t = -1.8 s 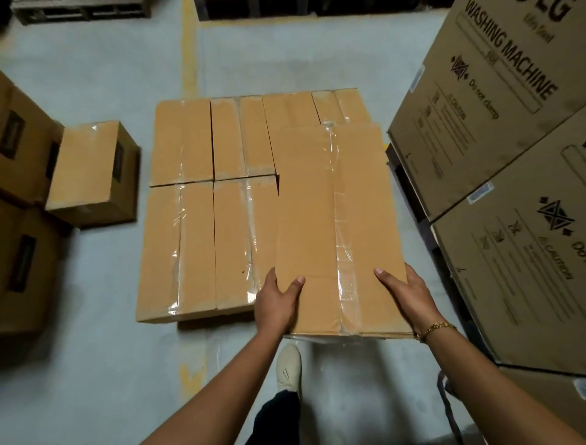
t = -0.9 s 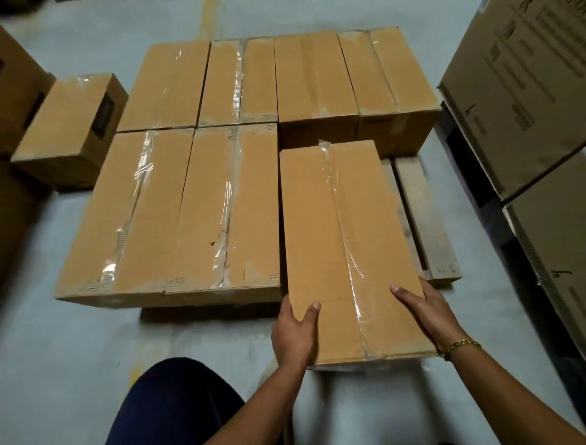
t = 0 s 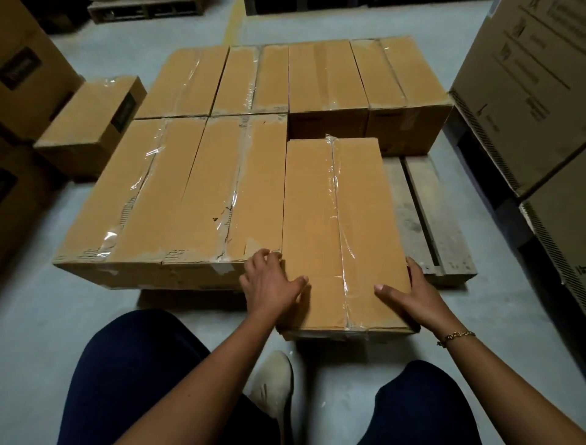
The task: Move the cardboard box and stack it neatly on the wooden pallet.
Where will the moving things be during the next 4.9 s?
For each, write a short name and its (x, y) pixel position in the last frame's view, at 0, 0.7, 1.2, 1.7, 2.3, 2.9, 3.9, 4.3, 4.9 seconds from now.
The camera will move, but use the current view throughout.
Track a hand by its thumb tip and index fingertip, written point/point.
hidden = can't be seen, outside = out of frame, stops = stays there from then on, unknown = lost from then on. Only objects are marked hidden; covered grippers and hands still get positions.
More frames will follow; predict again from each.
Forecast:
taped brown cardboard box: (341, 231) (341, 227) (338, 210) (336, 196) (337, 196) (337, 190) stops
left hand: (307, 272)/(277, 250) (309, 310)/(268, 252) (304, 307)/(270, 251) (298, 280)/(269, 259) (292, 276)/(278, 240) (288, 271)/(277, 240) (285, 269)/(279, 241) stops
right hand: (373, 289)/(399, 258) (376, 333)/(405, 261) (372, 305)/(400, 241) (370, 283)/(394, 225) (371, 281)/(399, 235) (369, 272)/(396, 226) (375, 271)/(398, 228) (377, 268)/(399, 227) (377, 266)/(396, 227)

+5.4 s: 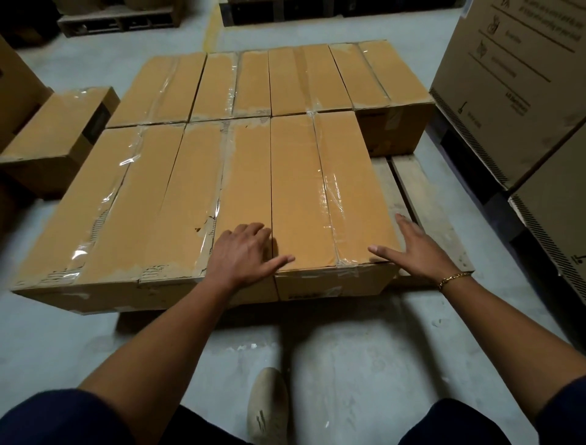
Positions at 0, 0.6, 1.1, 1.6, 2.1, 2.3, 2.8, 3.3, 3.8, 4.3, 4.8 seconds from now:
taped brown cardboard box: (57, 136) (57, 136) (57, 136) (57, 136) (57, 136) (57, 136) (57, 136) (57, 136) (61, 123) (5, 37) outside
left hand: (291, 254)/(266, 232) (240, 134)/(221, 108) unknown
right hand: (372, 248)/(396, 211) (313, 138)/(337, 106) outside unknown

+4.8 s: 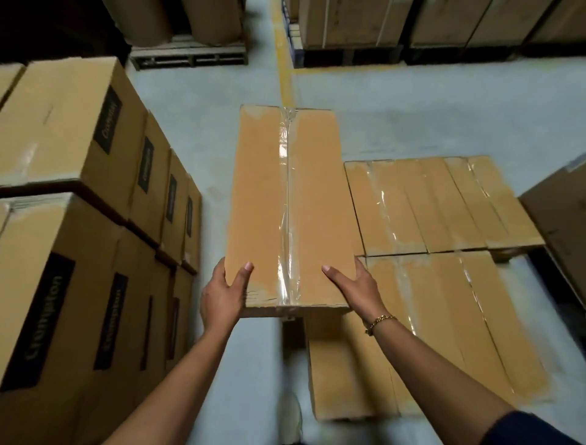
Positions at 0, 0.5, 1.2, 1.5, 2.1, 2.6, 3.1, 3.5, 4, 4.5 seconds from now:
taped brown cardboard box: (288, 207) (427, 305) outside outside outside outside outside (577, 356) (578, 358) outside
left hand: (248, 262)/(235, 260) (416, 422)/(369, 384) outside outside outside outside outside/(574, 391) outside/(561, 396) (583, 413)/(567, 414) outside/(561, 391)
right hand: (327, 266)/(350, 253) (520, 442)/(525, 404) outside outside outside outside outside outside outside outside

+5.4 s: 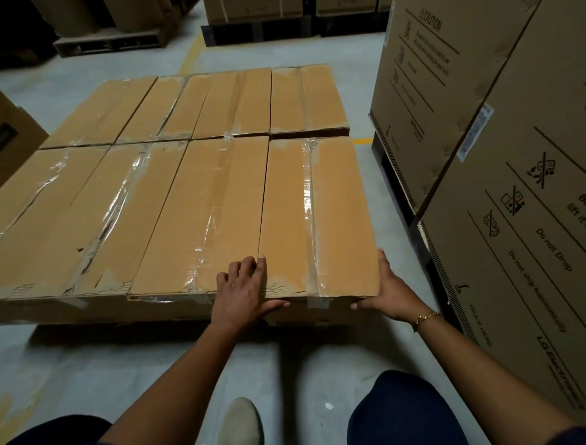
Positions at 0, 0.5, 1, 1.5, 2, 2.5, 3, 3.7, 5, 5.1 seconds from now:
taped brown cardboard box: (316, 216) (317, 208) (319, 208) (322, 209) (315, 207) (314, 206) (314, 205) (319, 201) stops
left hand: (288, 300)/(258, 260) (289, 287)/(259, 250) (287, 288)/(257, 253) (282, 288)/(259, 253) (281, 288)/(261, 251) (279, 288)/(260, 252) (283, 286)/(261, 252) (267, 297)/(261, 251) stops
right hand: (350, 307)/(380, 245) (348, 295)/(375, 234) (369, 305)/(397, 262) (385, 302)/(388, 279) (360, 320)/(365, 292) (362, 315)/(363, 297) (364, 314)/(365, 298) (317, 283)/(329, 230) (305, 290)/(311, 248) (305, 290)/(311, 249)

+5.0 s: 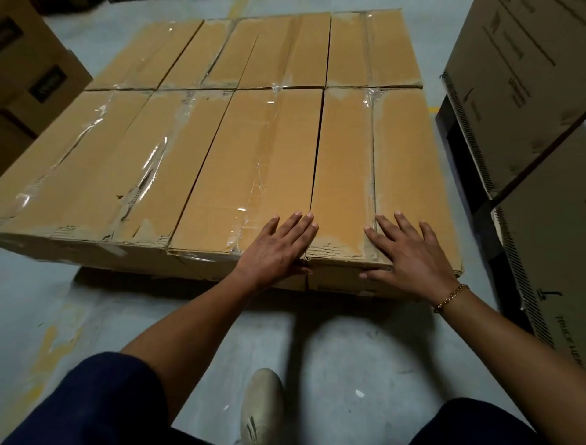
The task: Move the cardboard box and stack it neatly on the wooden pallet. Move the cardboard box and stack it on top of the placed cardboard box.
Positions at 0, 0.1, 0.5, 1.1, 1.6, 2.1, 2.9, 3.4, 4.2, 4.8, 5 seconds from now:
left hand: (309, 270)/(310, 222) (310, 271)/(310, 223) (309, 271)/(310, 222) (317, 252)/(307, 203) (257, 125)/(242, 93) outside unknown
right hand: (360, 271)/(368, 224) (360, 271)/(368, 225) (360, 271)/(368, 225) (359, 252)/(375, 212) (391, 133)/(411, 120) outside unknown

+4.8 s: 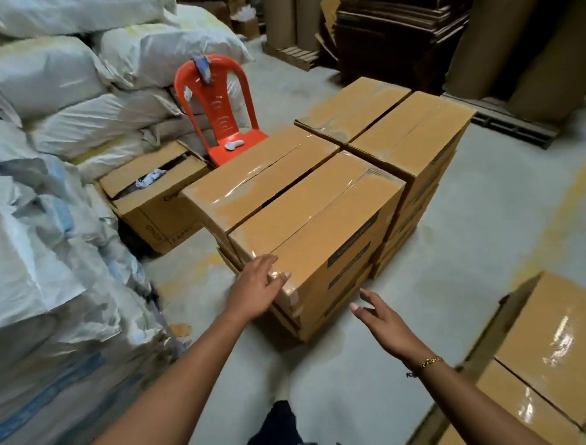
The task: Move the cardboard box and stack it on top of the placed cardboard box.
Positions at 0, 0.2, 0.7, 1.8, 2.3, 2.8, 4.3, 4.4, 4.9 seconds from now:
taped brown Crompton cardboard box: (320, 220) (320, 220) (317, 222) (356, 279) (478, 429) outside outside hidden hidden
left hand: (286, 271)/(277, 254) (266, 233)/(258, 226) (267, 218)/(258, 208) (301, 279)/(293, 256) (412, 427)/(405, 372) outside unknown
right hand: (351, 303)/(358, 286) (324, 264)/(336, 262) (314, 253)/(323, 257) (361, 319)/(390, 322) outside outside unknown

